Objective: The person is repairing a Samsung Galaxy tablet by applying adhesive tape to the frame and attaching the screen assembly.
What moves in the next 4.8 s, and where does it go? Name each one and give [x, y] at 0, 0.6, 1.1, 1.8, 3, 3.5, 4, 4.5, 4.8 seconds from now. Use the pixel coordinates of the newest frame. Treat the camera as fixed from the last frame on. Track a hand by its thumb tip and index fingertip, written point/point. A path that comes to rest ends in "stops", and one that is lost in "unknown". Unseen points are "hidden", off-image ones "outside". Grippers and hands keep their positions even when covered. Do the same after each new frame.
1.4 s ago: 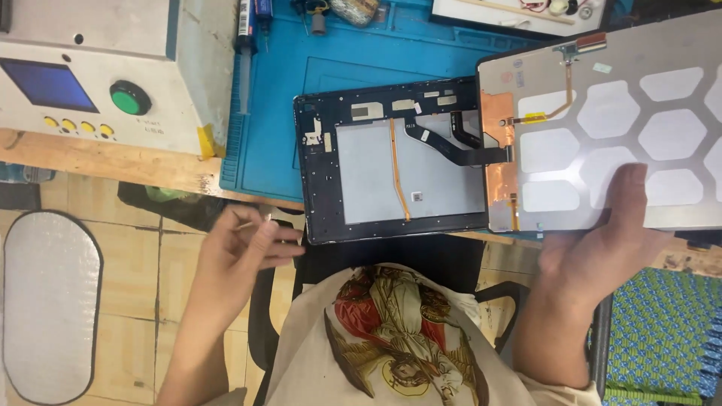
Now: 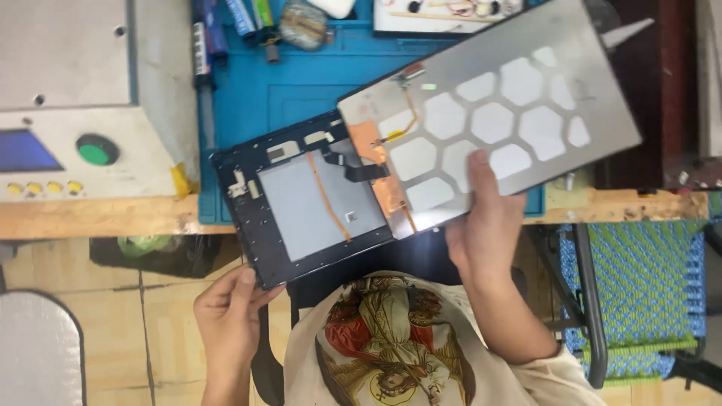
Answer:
tablet screen panel with silver hexagon-patterned back: [487, 122] [473, 120] [485, 116] [458, 120] [465, 128] stops
left hand: [248, 274]/[259, 264] [179, 247]/[180, 225] [436, 47]/[426, 50] [418, 58]/[419, 52] [421, 42]/[413, 54] outside outside outside [510, 275]/[504, 258]
right hand: [477, 157]/[495, 132] [473, 154]/[460, 136] [477, 150]/[479, 191] [484, 185]/[473, 168] [498, 165]/[484, 213] [522, 198]/[497, 251] [492, 254]/[479, 287] [514, 315]/[490, 322] [596, 309]/[579, 181]

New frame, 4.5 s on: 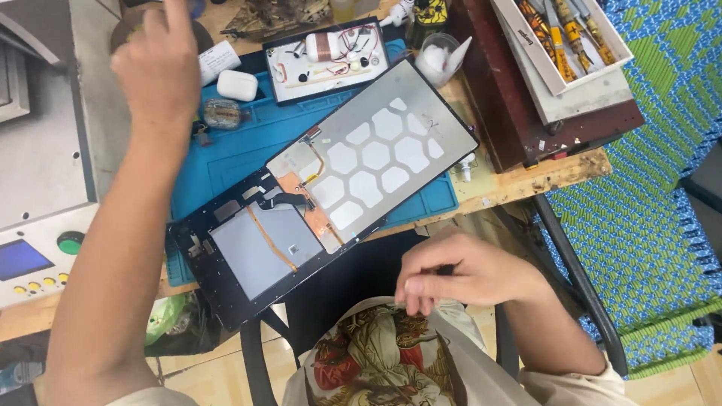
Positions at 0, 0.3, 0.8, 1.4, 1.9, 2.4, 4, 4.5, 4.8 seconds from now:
roll of amber tape: hidden [380, 211] [406, 366] [395, 387] outside [411, 399] [326, 405] [306, 400] [293, 404]
left hand: [150, 23]/outside [391, 255]/[379, 241] outside outside/[382, 387] outside [380, 402]/[380, 400] [311, 391]/[312, 372] [284, 386]/[285, 372] [274, 387]/[278, 374]
right hand: [408, 288]/[400, 303] [422, 256]/[413, 168] [425, 325]/[381, 322] outside/[386, 356] outside/[395, 384] outside/[387, 378] unknown

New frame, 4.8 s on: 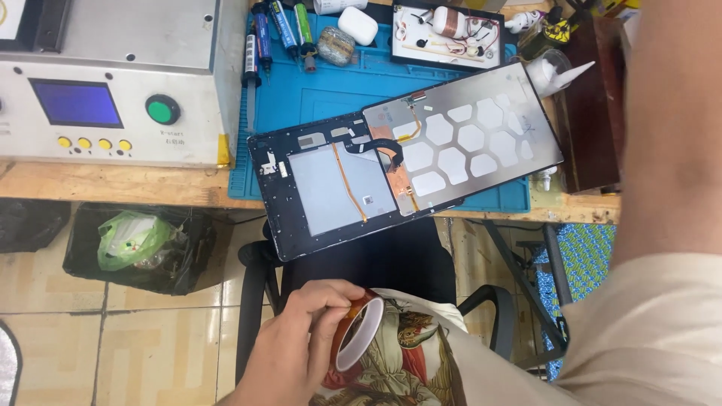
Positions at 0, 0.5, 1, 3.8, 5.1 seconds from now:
roll of amber tape: [354, 332] [340, 272] [368, 271] hidden hidden
left hand: [336, 310]/[343, 298] [336, 239]/[332, 233] [376, 235]/[369, 228] unknown

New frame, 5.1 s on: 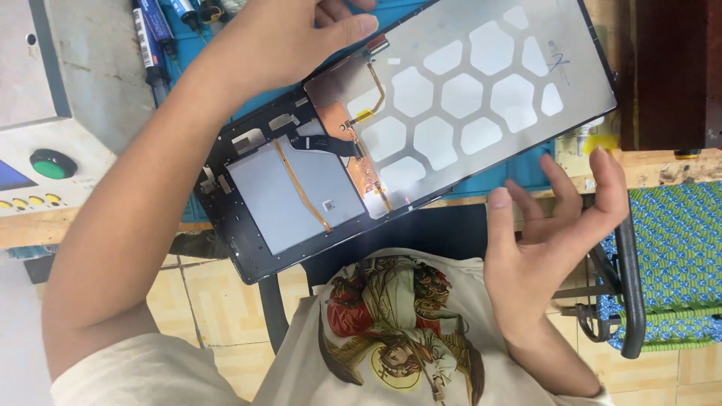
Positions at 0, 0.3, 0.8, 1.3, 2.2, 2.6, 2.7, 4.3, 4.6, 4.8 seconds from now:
tablet screen panel with silver hexagon-patterned back: [460, 96] [457, 92] [464, 93] [504, 77] [543, 76] [556, 80] [550, 82] [526, 70] hidden hidden
small cut piece of yellow tape: [600, 143] [587, 129] [588, 122] [664, 116] [705, 130] outside outside [389, 153] [393, 156] [394, 147]
left hand: [364, 22]/[365, 11] [375, 48]/[367, 43] [372, 56]/[373, 38] [398, 72]/[411, 37] [420, 61]/[438, 3] [420, 63]/outside [417, 63]/outside [439, 42]/[410, 38] unknown
right hand: [502, 190]/[595, 163] [492, 180]/[591, 145] [494, 178]/[608, 139] [535, 176]/[680, 158] [713, 148]/outside outside outside [393, 145]/[419, 113] [395, 144]/[419, 115] [399, 140]/[424, 111]

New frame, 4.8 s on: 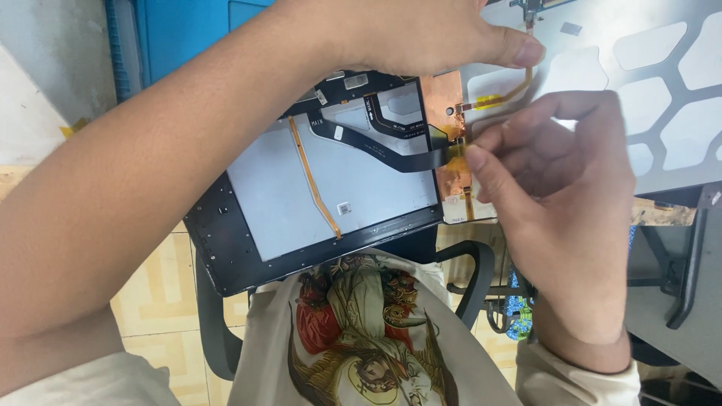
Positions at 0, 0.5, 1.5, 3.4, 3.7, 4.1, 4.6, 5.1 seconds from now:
small cut piece of yellow tape: [457, 156] [456, 147] [453, 142] [469, 140] stops
right hand: [472, 150]/[527, 127] [476, 144]/[528, 122] [462, 142]/[519, 109] [475, 108]/[597, 72] [450, 222]/[483, 146] [430, 230]/[465, 158] [451, 223]/[477, 133] [439, 225]/[461, 128]

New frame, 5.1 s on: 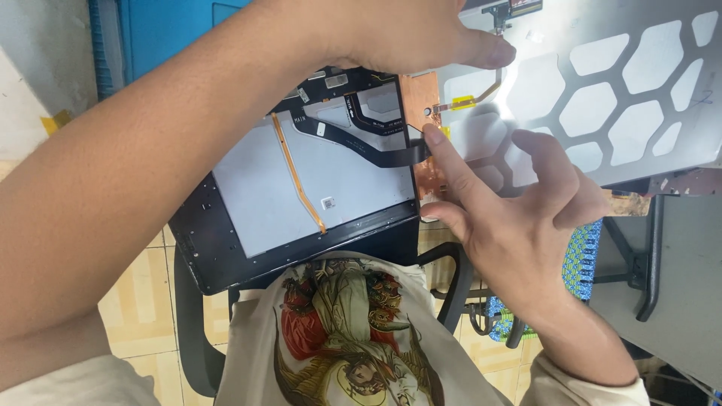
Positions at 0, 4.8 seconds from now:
tablet screen panel with silver hexagon-patterned back: [558, 96] [475, 97]
black tablet frame with flex cables: [305, 177] [257, 151]
small cut piece of yellow tape: [440, 138] [447, 112]
left hand: [509, 54]/[448, 35] [183, 188]/[176, 157]
right hand: [415, 223]/[431, 133] [520, 169]/[536, 153]

